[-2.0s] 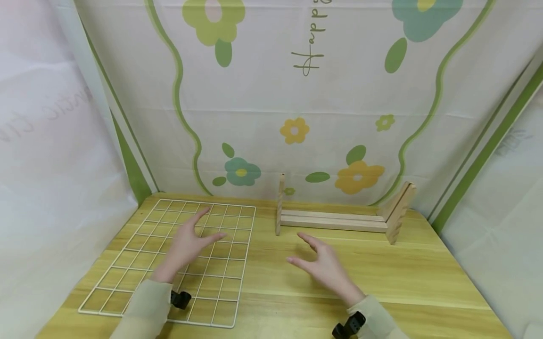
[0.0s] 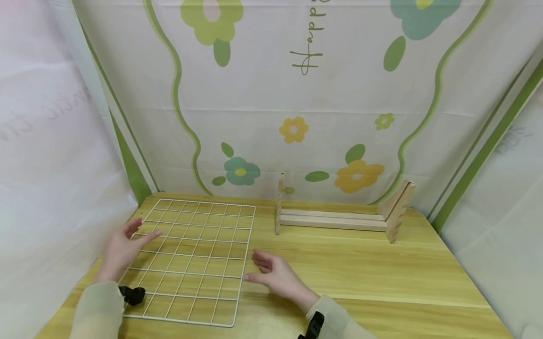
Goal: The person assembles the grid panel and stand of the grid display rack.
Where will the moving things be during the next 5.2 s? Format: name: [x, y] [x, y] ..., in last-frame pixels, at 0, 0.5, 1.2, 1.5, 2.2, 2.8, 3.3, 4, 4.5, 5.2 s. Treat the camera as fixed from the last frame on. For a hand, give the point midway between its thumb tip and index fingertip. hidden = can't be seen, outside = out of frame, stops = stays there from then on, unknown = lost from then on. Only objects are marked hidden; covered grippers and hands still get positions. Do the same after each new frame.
white wire grid panel: [182, 254] [182, 254] [182, 254] [182, 255] [182, 253] [184, 251] [184, 246] [189, 240] [192, 233] [192, 218]
left hand: [145, 226] [141, 231] [137, 232] [136, 231] [134, 226] [133, 225] [133, 221] [130, 214] [128, 207] [123, 198]
right hand: [249, 264] [244, 264] [242, 264] [242, 265] [244, 263] [250, 254] [249, 249] [252, 241] [256, 235] [260, 227]

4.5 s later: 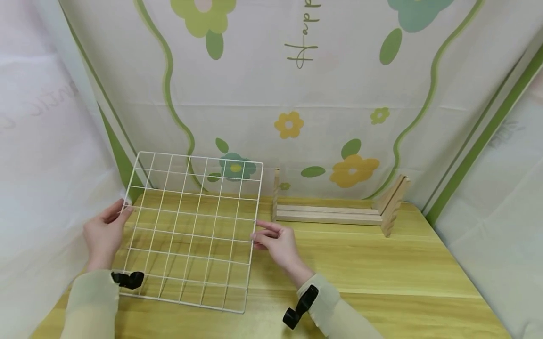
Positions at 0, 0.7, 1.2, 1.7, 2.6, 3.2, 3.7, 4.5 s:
white wire grid panel: [187, 230] [186, 215] [185, 208] [184, 202] [183, 202] [185, 201] [187, 196] [186, 196]
left hand: [121, 204] [115, 195] [108, 192] [105, 189] [104, 190] [106, 187] [108, 185] [143, 181]
right hand: [252, 231] [255, 223] [257, 220] [259, 216] [258, 210] [260, 208] [260, 204] [259, 204]

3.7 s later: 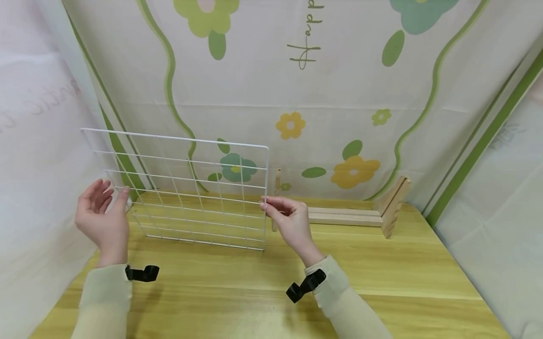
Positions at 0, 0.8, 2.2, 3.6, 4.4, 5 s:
left hand: [110, 184] [145, 181] [172, 178] [174, 177] [173, 177] [165, 182]
right hand: [262, 204] [261, 204] [261, 205] [292, 207] [327, 210] [376, 200]

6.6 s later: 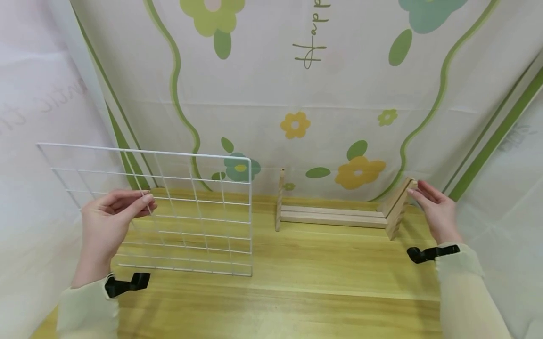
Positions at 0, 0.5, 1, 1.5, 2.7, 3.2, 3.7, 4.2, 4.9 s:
wooden slotted stand: [334, 217] [334, 216] [334, 217] [331, 218] [314, 225] [311, 231] [303, 237] [289, 245] [273, 250]
right hand: [420, 186] [412, 183] [410, 181] [409, 183] [393, 202] [392, 205] [381, 209] [366, 212] [350, 218]

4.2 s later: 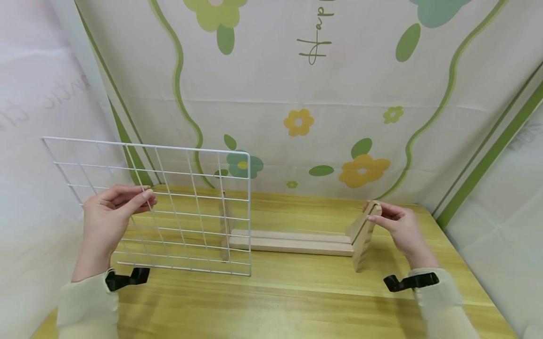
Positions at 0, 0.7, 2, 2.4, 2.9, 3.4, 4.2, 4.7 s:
white wire grid panel: [163, 213] [163, 213] [164, 213] [164, 213] [172, 211] [184, 208] [209, 190] [217, 184]
wooden slotted stand: [292, 243] [276, 248] [274, 252] stops
left hand: [145, 193] [144, 194] [147, 193] [147, 193] [155, 193] [169, 184] [195, 163] [204, 156]
right hand: [370, 211] [354, 216] [354, 225] stops

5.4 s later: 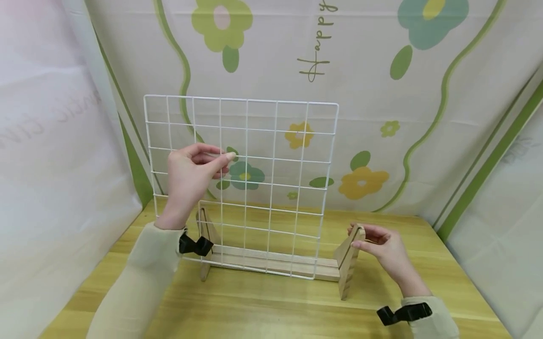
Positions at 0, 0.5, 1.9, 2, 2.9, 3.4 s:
white wire grid panel: [240, 188] [252, 177] [282, 154] [285, 154] [287, 144] [289, 142]
left hand: [226, 154] [237, 139] [272, 114] [273, 114] [278, 102] [282, 101]

